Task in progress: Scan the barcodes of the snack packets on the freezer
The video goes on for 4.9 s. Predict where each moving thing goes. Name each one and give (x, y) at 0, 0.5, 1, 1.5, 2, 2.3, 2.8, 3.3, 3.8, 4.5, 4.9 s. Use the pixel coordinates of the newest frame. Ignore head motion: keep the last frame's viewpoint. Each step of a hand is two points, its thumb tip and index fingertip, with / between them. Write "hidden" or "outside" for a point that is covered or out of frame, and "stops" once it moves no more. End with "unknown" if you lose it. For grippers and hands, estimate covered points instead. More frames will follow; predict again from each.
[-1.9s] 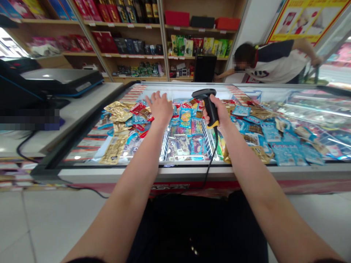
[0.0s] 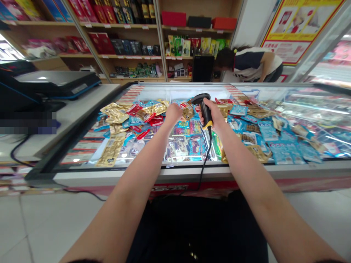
black and yellow barcode scanner: (204, 107) (202, 108) (200, 107) (200, 108) (199, 108) (199, 108) (200, 107) (204, 105) (210, 102) (213, 101) (209, 107)
gold snack packet: (186, 112) (185, 112) (181, 112) (179, 111) (178, 111) (178, 111) (177, 110) (140, 106) stops
red and brown snack packet: hidden hidden hidden hidden hidden hidden hidden hidden hidden (200, 108) (194, 115)
left hand: (181, 111)/(182, 112) (185, 113)/(183, 111) (176, 109)/(174, 106) (172, 109)/(171, 106) (172, 109)/(171, 106) (172, 109)/(171, 107) (171, 107)/(169, 104) (142, 102)/(134, 95) (173, 101)/(170, 94) (205, 116)/(200, 111) (197, 118)/(194, 114)
right hand: (204, 95)/(196, 105) (200, 98)/(194, 107) (199, 97)/(191, 106) (198, 97)/(192, 108) (198, 97)/(192, 108) (197, 98)/(191, 109) (198, 97)/(192, 109) (203, 93)/(194, 104) (213, 88)/(200, 99) (217, 87)/(203, 98) (210, 98)/(202, 105)

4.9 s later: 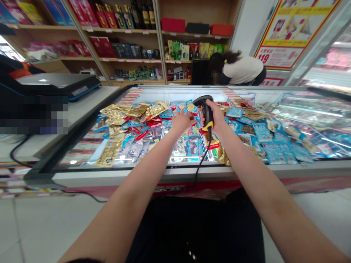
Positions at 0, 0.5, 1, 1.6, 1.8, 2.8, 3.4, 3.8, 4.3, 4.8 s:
black and yellow barcode scanner: (206, 109) (206, 113) (202, 110) (199, 114) (197, 114) (197, 116) (198, 115) (209, 108) (210, 108) (216, 106)
red and brown snack packet: (192, 117) (191, 114) (185, 118) (178, 111) (177, 109) (175, 109) (174, 111) (172, 116) (171, 123) (170, 130)
left hand: (194, 119)/(192, 116) (193, 115)/(190, 107) (189, 119)/(184, 111) (182, 108)/(176, 105) (180, 108)/(175, 104) (177, 108)/(172, 104) (175, 110)/(171, 102) (172, 112)/(172, 108) (185, 119)/(181, 112) (205, 124)/(197, 112)
right hand: (207, 100)/(199, 108) (204, 105)/(201, 113) (200, 103)/(197, 111) (195, 105)/(191, 116) (194, 107)/(191, 117) (194, 108)/(191, 119) (195, 105)/(190, 116) (207, 95)/(199, 106) (209, 95)/(200, 106) (215, 92)/(205, 102)

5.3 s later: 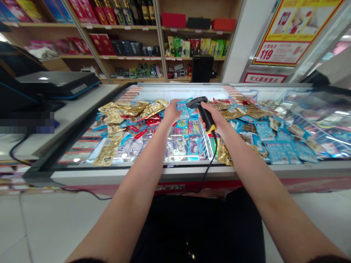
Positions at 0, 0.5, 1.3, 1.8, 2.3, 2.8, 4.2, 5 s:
black and yellow barcode scanner: (203, 110) (200, 113) (202, 111) (220, 99) (224, 98) (214, 102) (200, 114) (200, 115)
light blue snack packet: (183, 109) (176, 109) (175, 109) (170, 120) (175, 123) stops
red and brown snack packet: hidden hidden hidden (214, 127) (213, 126) (199, 116) (175, 108) (174, 108)
left hand: (179, 113)/(180, 102) (173, 112)/(174, 99) (171, 109)/(173, 98) (165, 110)/(163, 105) (214, 124)/(210, 117) (200, 122)/(197, 109) (176, 107)/(171, 98) (175, 107)/(170, 99)
right hand: (201, 101)/(193, 111) (197, 104)/(193, 116) (199, 101)/(194, 113) (222, 86)/(209, 95) (224, 85)/(210, 96) (213, 89)/(202, 101) (195, 106)/(193, 117) (195, 105)/(192, 117)

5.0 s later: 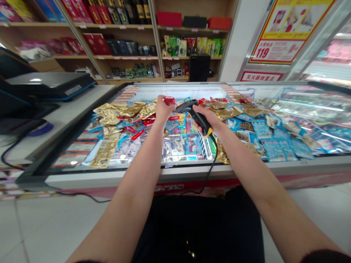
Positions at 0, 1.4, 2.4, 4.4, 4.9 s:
black and yellow barcode scanner: (197, 114) (248, 100) (230, 99) (207, 113) (207, 112)
red and brown snack packet: (171, 108) (170, 118) hidden hidden hidden
large gold snack packet: (222, 153) (228, 143) (199, 133) stops
gold snack packet: hidden (247, 150) (216, 121) hidden hidden
left hand: (172, 107)/(167, 99) (246, 161)/(245, 146) (201, 101)/(195, 99) unknown
right hand: (192, 105)/(189, 117) (255, 82)/(235, 98) (233, 85)/(220, 97) (206, 102)/(199, 117) (206, 101)/(198, 116)

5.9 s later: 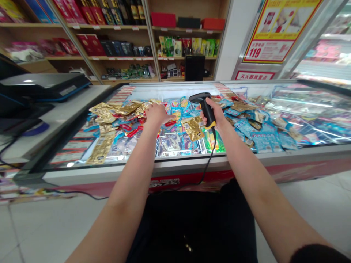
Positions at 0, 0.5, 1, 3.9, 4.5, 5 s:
large gold snack packet: (192, 129) (194, 129) (197, 129) (180, 105) (175, 106) (160, 111)
left hand: (178, 118)/(165, 109) (194, 126)/(188, 115) (194, 128)/(190, 122) (181, 103)/(179, 98) (169, 98)/(168, 98) unknown

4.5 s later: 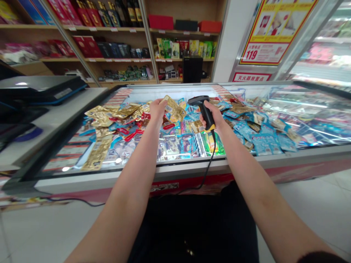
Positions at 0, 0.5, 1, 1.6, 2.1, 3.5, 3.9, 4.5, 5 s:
large gold snack packet: (174, 109) (159, 114) (143, 119) (143, 119) (143, 119) (143, 119) (143, 119) hidden hidden
gold snack packet: (196, 126) (196, 126) (196, 126) (196, 114) (182, 110) (180, 106) (177, 110) (140, 111) (134, 112)
right hand: (204, 98)/(195, 109) (205, 98)/(197, 109) (210, 94)/(200, 105) (209, 94)/(198, 105) (200, 103)/(196, 115) (197, 106)/(195, 117) (199, 103)/(195, 115) (202, 102)/(195, 113) (204, 100)/(198, 110)

